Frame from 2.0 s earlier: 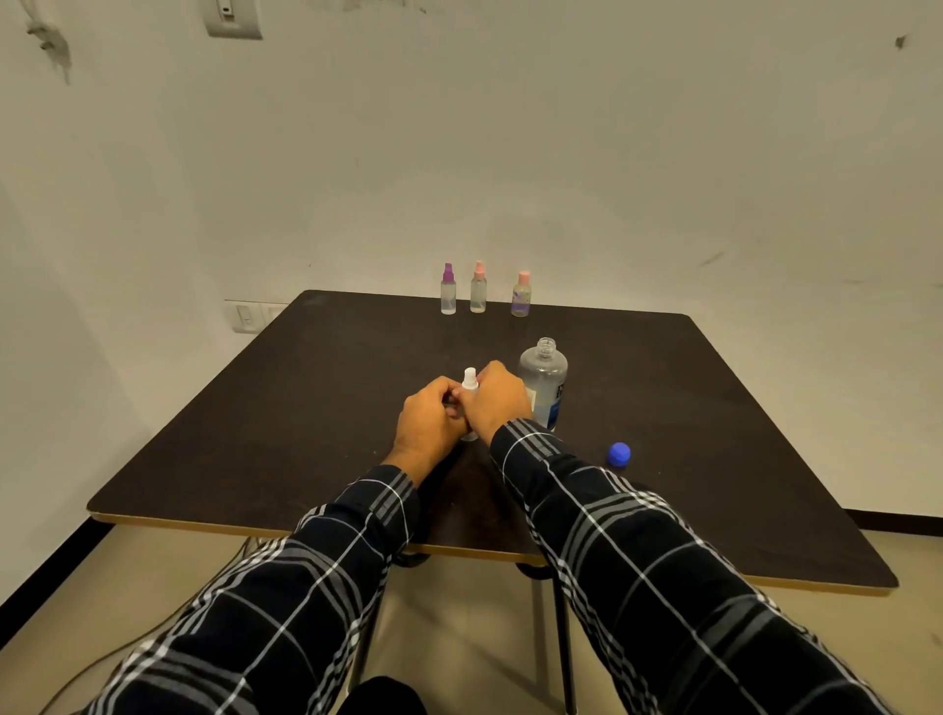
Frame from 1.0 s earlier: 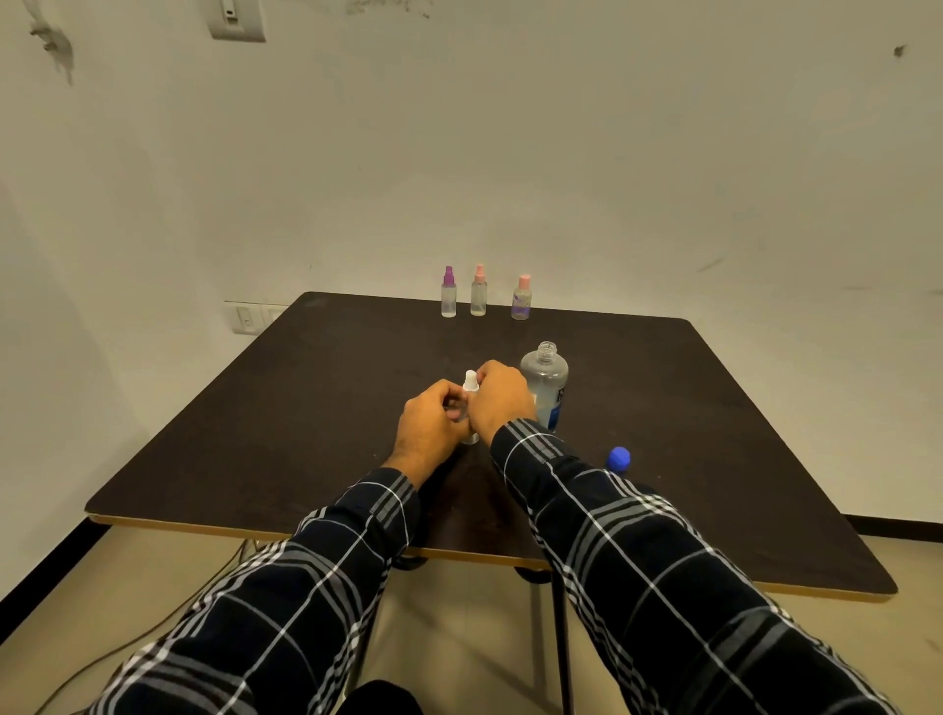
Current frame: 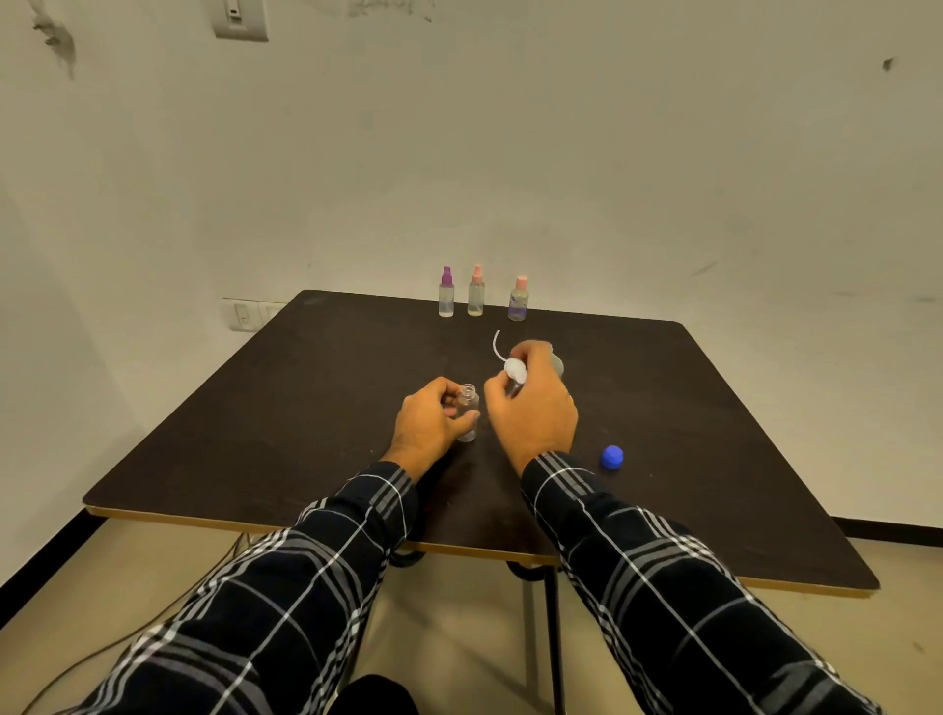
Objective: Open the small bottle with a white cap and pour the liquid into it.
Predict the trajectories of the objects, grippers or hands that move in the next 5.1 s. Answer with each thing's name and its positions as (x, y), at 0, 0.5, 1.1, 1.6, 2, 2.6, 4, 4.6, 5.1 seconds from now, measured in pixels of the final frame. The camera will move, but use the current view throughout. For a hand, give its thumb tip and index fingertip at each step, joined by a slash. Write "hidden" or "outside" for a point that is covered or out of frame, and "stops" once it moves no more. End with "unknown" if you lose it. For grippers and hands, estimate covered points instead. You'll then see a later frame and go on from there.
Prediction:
white spray cap with tube: (516, 373) (504, 450) stops
large clear bottle: (556, 369) (556, 369) (530, 388) (524, 394) (520, 391) (519, 385) stops
right hand: (502, 371)/(512, 356) (490, 433)/(512, 424) (509, 405)/(545, 364) (518, 414)/(519, 366) (521, 413)/(515, 363) (528, 403)/(512, 353) stops

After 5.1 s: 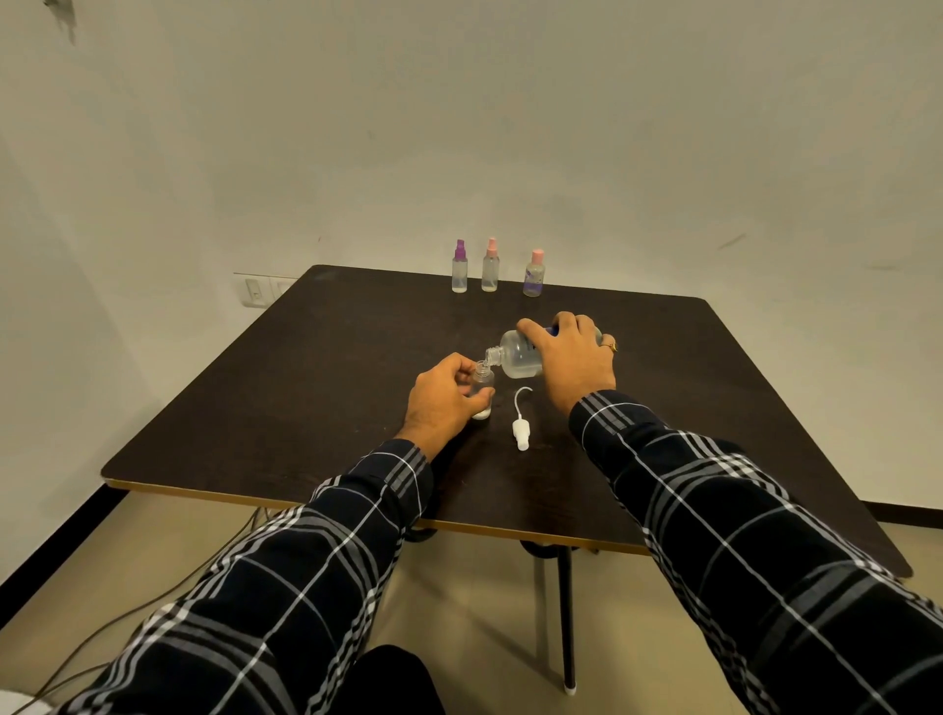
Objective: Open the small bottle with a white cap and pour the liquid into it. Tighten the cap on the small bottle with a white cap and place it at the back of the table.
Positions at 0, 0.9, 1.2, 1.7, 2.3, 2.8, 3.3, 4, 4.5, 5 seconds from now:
white spray cap with tube: (520, 432) (520, 432) (520, 432) (520, 432) (520, 432) (520, 432) (520, 432) (521, 430) (544, 379) (549, 364)
large clear bottle: (541, 351) (541, 349) (541, 348) (540, 348) (541, 349) (541, 352) (559, 366) (574, 362) stops
right hand: (544, 378)/(526, 323) (544, 375)/(526, 321) (543, 376)/(525, 321) (544, 376)/(525, 321) (544, 376)/(526, 321) (543, 376)/(526, 324) (537, 381)/(572, 339) (507, 424)/(539, 422) (545, 393)/(551, 373) (552, 379)/(550, 350)

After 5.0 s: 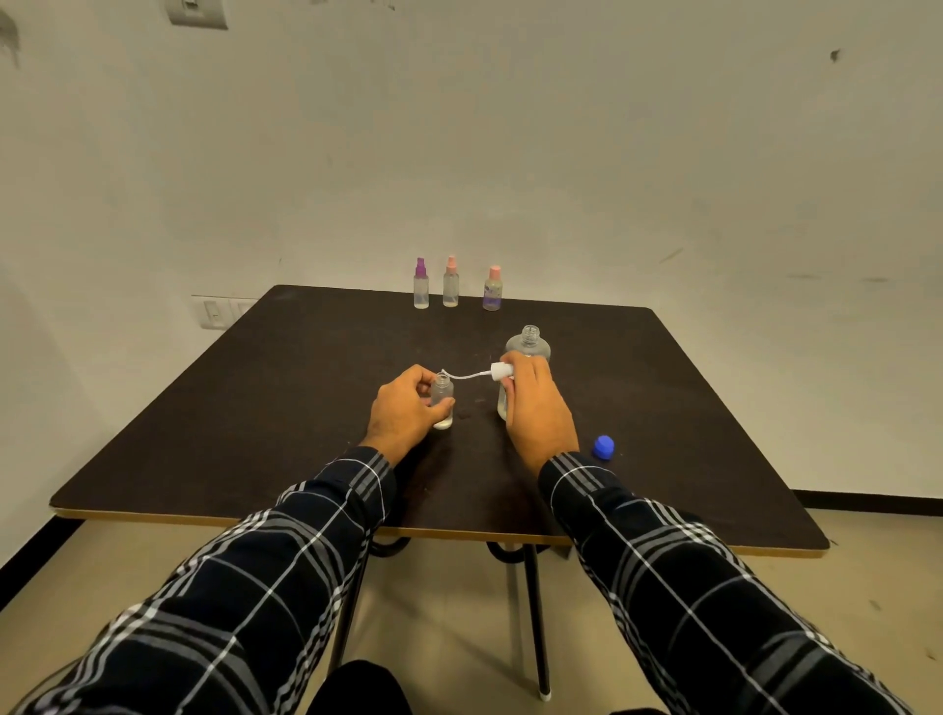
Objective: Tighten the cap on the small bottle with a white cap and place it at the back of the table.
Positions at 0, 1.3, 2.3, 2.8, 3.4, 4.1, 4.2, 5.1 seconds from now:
white spray cap with tube: (502, 372) (444, 368) stops
right hand: (506, 385)/(504, 359) (445, 373)/(446, 362) (427, 374)/(449, 371) (439, 379)/(439, 368) (458, 380)/(451, 381) (427, 375)/(450, 373) (426, 377)/(440, 363) (508, 411)/(560, 397)

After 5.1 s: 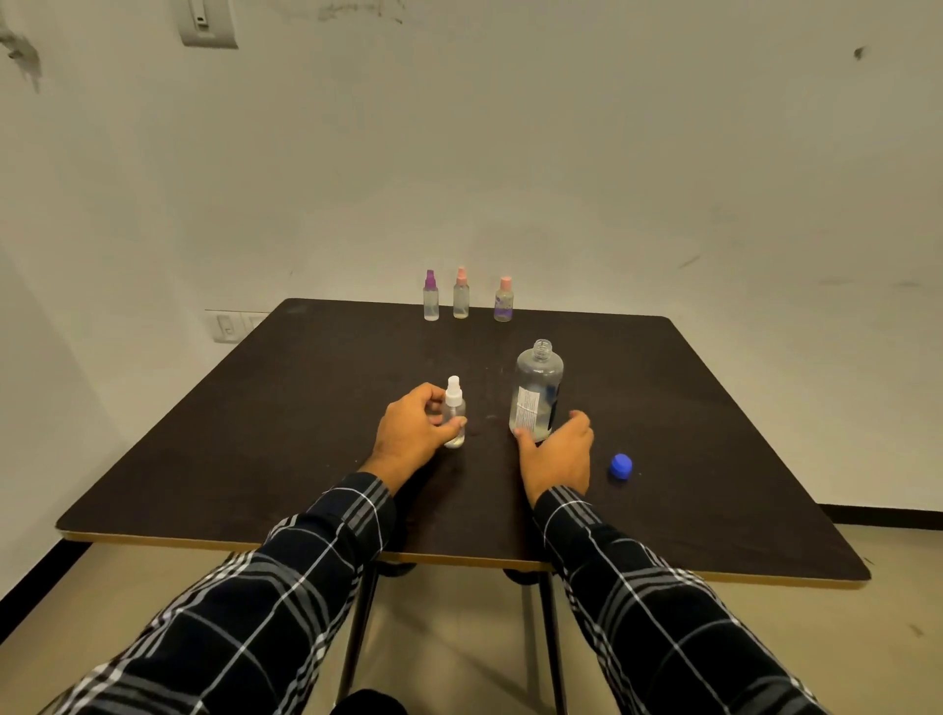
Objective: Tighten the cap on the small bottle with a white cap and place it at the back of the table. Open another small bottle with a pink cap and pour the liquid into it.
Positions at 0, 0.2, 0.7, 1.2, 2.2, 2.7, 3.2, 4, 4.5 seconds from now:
small clear spray bottle: (454, 422) (456, 417) (484, 319) (486, 296) (484, 304) stops
white spray cap with tube: (454, 389) (455, 384) (482, 292) (485, 273) stops
small bottle with purple label: (504, 305) (504, 305) (504, 305) (504, 305) (504, 305) (509, 309) (493, 321) (463, 420) (459, 430)
pink screw cap: (505, 282) (505, 282) (505, 282) (505, 282) (505, 282) (498, 289) (490, 296) (465, 386) (462, 394)
left hand: (464, 423)/(451, 403) (463, 418)/(453, 398) (489, 317)/(477, 300) (491, 291)/(482, 285) (488, 294)/(471, 276) (503, 303)/(515, 273) (490, 305)/(495, 282) (471, 418)/(470, 388) (464, 435)/(460, 405)
right hand: (520, 430)/(574, 414) (516, 419)/(550, 399) (514, 397)/(545, 376) (516, 390)/(550, 367) (515, 390)/(549, 367) (516, 393)/(550, 368) (518, 397)/(549, 374) (480, 410)/(485, 407) (459, 401)/(462, 388)

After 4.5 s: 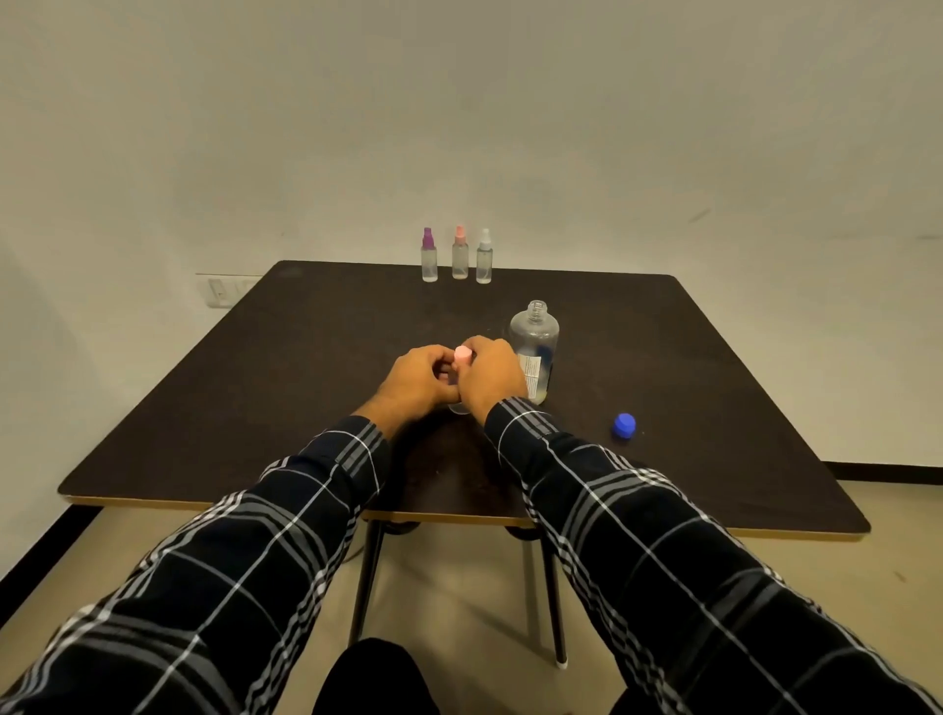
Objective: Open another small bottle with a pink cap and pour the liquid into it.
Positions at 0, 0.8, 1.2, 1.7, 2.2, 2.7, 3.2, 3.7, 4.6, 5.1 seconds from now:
large clear bottle: (533, 354) (533, 354) (533, 354) (533, 354) (527, 354) (522, 343) (514, 352) (513, 348) (514, 338) (515, 334)
pink screw cap: (463, 355) (455, 353) (455, 352) (499, 427) stops
right hand: (460, 363)/(462, 349) (451, 372)/(458, 349) (450, 379)/(460, 354) (505, 424)/(512, 407) (505, 369)/(563, 335) (510, 372)/(524, 315) (511, 375)/(500, 321) (508, 370)/(496, 318) (512, 368)/(490, 312) (514, 366)/(489, 308)

